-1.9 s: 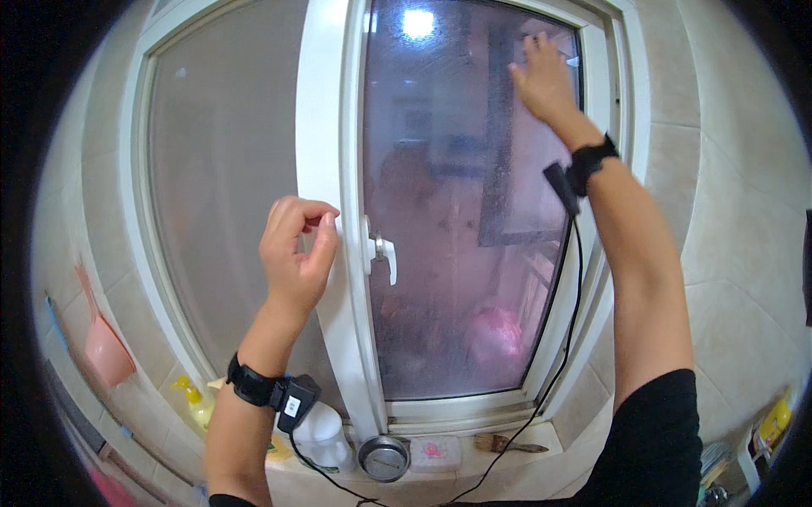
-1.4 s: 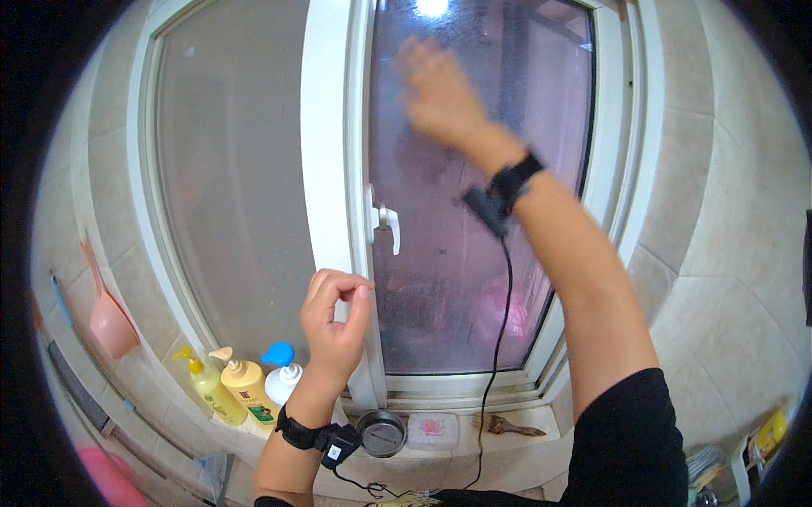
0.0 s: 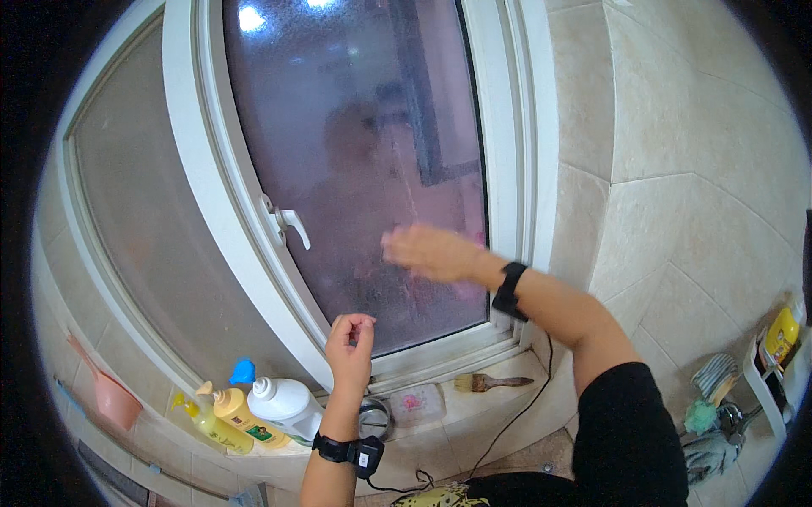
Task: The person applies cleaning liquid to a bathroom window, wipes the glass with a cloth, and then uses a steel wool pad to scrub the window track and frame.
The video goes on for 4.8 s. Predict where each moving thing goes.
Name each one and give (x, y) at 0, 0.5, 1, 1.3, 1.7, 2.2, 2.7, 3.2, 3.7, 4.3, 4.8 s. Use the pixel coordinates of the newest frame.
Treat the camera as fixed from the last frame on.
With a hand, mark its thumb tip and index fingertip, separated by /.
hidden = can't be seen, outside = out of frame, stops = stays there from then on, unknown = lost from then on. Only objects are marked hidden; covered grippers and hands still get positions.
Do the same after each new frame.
steel wool pad: hidden hidden hidden hidden hidden hidden hidden hidden (448, 234) (328, 243) (314, 278)
left hand: (366, 322)/(368, 325) (372, 333)/(374, 336) (367, 362)/(369, 363) (352, 362)/(354, 363) (343, 380)/(344, 382) (361, 376)/(363, 377) (370, 368)/(374, 370) (366, 369)/(369, 371) (356, 372)/(360, 374) (364, 376)/(368, 377) (354, 383)/(357, 384)
right hand: (414, 259)/(394, 235) (430, 302)/(407, 291) (391, 297)/(367, 286) (367, 339)/(346, 331) (368, 312)/(350, 292) (394, 343)/(374, 330) (383, 337)/(365, 324) (396, 309)/(388, 282) (405, 282)/(398, 255) (345, 265)/(325, 248) (336, 305)/(316, 293)

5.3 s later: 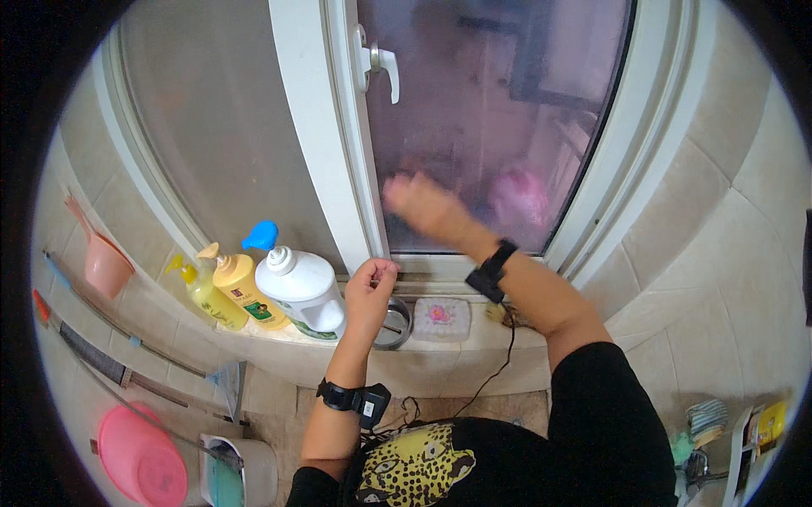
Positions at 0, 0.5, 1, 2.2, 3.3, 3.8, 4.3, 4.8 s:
steel wool pad: (397, 183) (408, 220) (418, 251) hidden (496, 231) (551, 192) (573, 143) (581, 119)
left hand: (393, 270)/(395, 273) (391, 277)/(393, 280) (396, 272)/(399, 276) (430, 269)/(431, 273) (481, 277)/(482, 281) (450, 273)/(453, 277) (456, 275)/(457, 279) (441, 275)/(443, 277)
right hand: (414, 210)/(396, 193) (427, 242)/(409, 228) (434, 261)/(418, 248) (495, 249)/(487, 227) (515, 248)/(503, 226) (549, 218)/(548, 189) (562, 178)/(566, 145) (551, 168)/(543, 141)

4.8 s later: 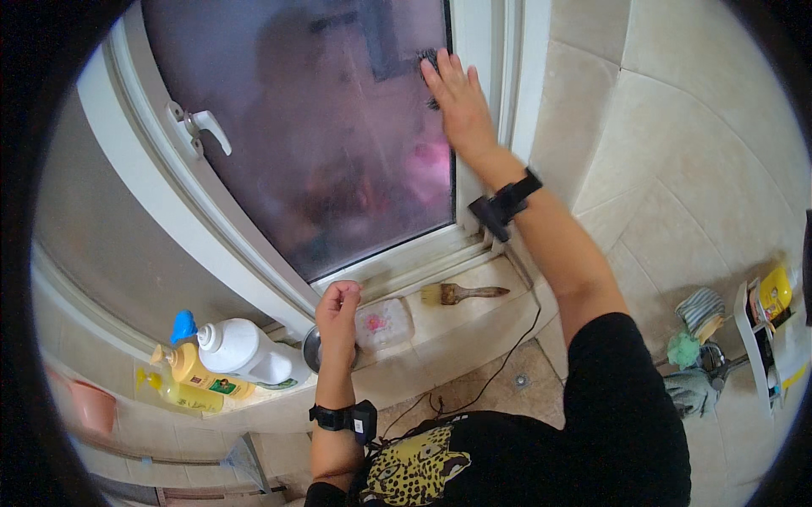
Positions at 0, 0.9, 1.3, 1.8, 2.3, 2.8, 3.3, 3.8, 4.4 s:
steel wool pad: (433, 74) (431, 112) (408, 165) (378, 249) (331, 275) (345, 267) (439, 100) (357, 96) (248, 108)
left hand: (355, 288)/(359, 289) (341, 299)/(345, 300) (323, 306)/(329, 306) (296, 332)/(302, 332) (316, 316)/(321, 316) (326, 315)/(331, 316) (337, 309)/(342, 310) (317, 308)/(324, 309) (288, 331)/(293, 331)
right hand: (420, 137)/(401, 114) (446, 145)/(429, 117) (424, 196)/(397, 184) (399, 260)/(374, 258) (360, 277)/(337, 269) (368, 271)/(347, 262) (449, 127)/(438, 93) (372, 185)/(345, 176) (277, 138)/(246, 122)

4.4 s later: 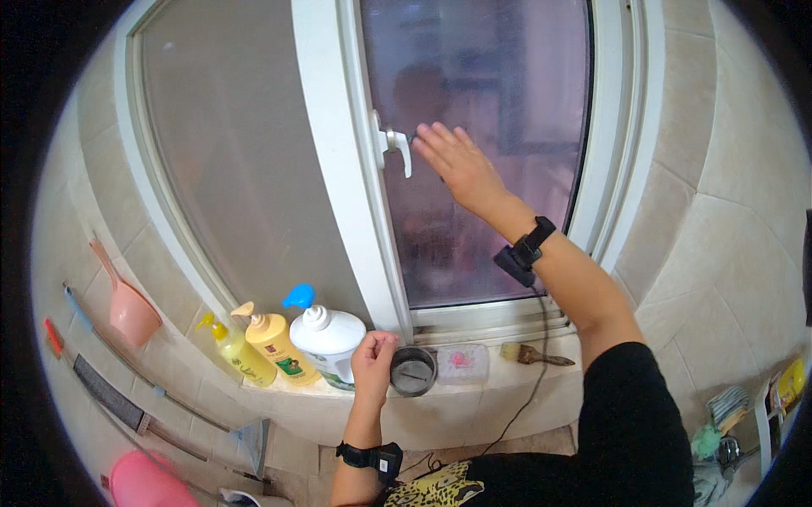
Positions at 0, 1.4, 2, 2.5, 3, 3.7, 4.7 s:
steel wool pad: (424, 144) hidden (514, 252) (599, 425) (603, 496) outside (626, 499)
left hand: (391, 338)/(395, 340) (376, 348)/(379, 350) (448, 337)/(449, 339) (592, 403)/(605, 412) (615, 482)/(614, 487) (624, 503)/(622, 502) outside/(619, 506)
right hand: (440, 179)/(420, 155) (456, 178)/(422, 175) (518, 266)/(504, 244) (601, 435)/(605, 416) outside (647, 504)/(654, 500) (630, 502)/(626, 496)

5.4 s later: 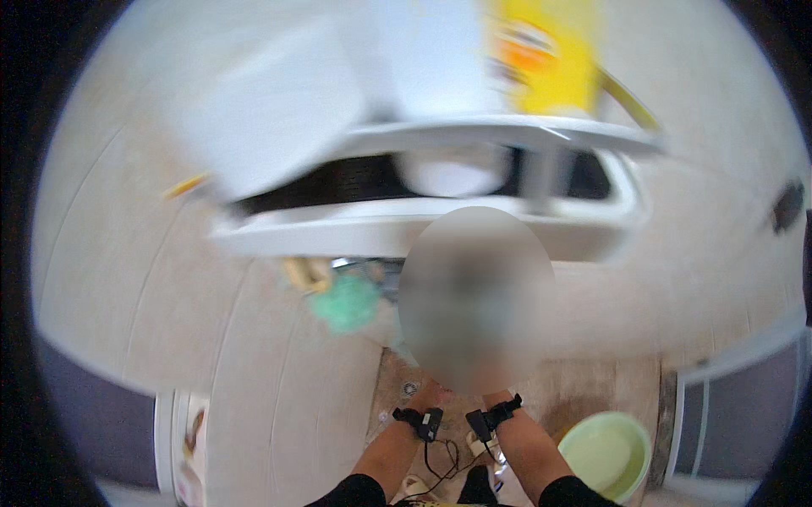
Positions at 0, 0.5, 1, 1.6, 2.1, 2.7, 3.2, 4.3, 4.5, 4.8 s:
steel wool pad: (415, 379) (362, 399) (186, 433) hidden hidden (88, 423) (104, 354) hidden hidden hidden
left hand: (455, 366)/(455, 361) (350, 401)/(347, 388) (231, 463)/(230, 455) (206, 485)/(205, 480) (188, 487)/(187, 481) (192, 495)/(192, 491) (189, 491)/(190, 487) (168, 454)/(168, 448) (141, 446)/(129, 438) (132, 448)/(121, 440)
right hand: (470, 352)/(477, 339) (378, 388)/(374, 382) (180, 430)/(178, 421) (130, 438)/(128, 444) (125, 457)/(123, 465) (95, 419)/(87, 423) (119, 369)/(108, 366) (86, 397)/(77, 401) (93, 419)/(91, 430) unknown

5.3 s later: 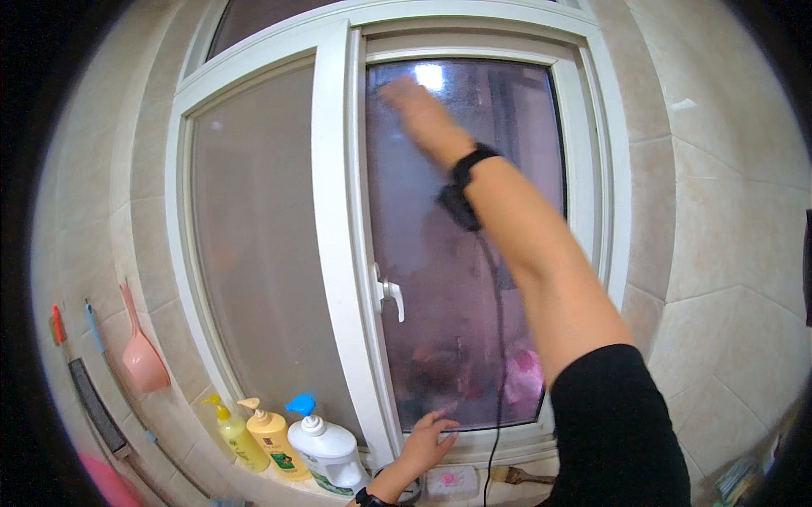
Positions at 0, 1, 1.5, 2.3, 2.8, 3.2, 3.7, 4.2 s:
steel wool pad: (491, 187) (528, 234) (539, 322) (534, 421) (435, 438) (432, 446) (415, 443) (439, 447)
left hand: (456, 438)/(456, 425) (452, 464)/(455, 456) (450, 479)/(451, 474) (451, 477)/(453, 474) (444, 478)/(446, 475) (432, 482)/(433, 477) (413, 490)/(416, 483) (425, 477)/(428, 472)
right hand: (405, 100)/(391, 84) (540, 248)/(526, 223) (537, 345)/(523, 325) (545, 433)/(536, 417) (447, 448)/(439, 441) (448, 459)/(438, 454) (428, 454)/(414, 446) (454, 454)/(446, 451)

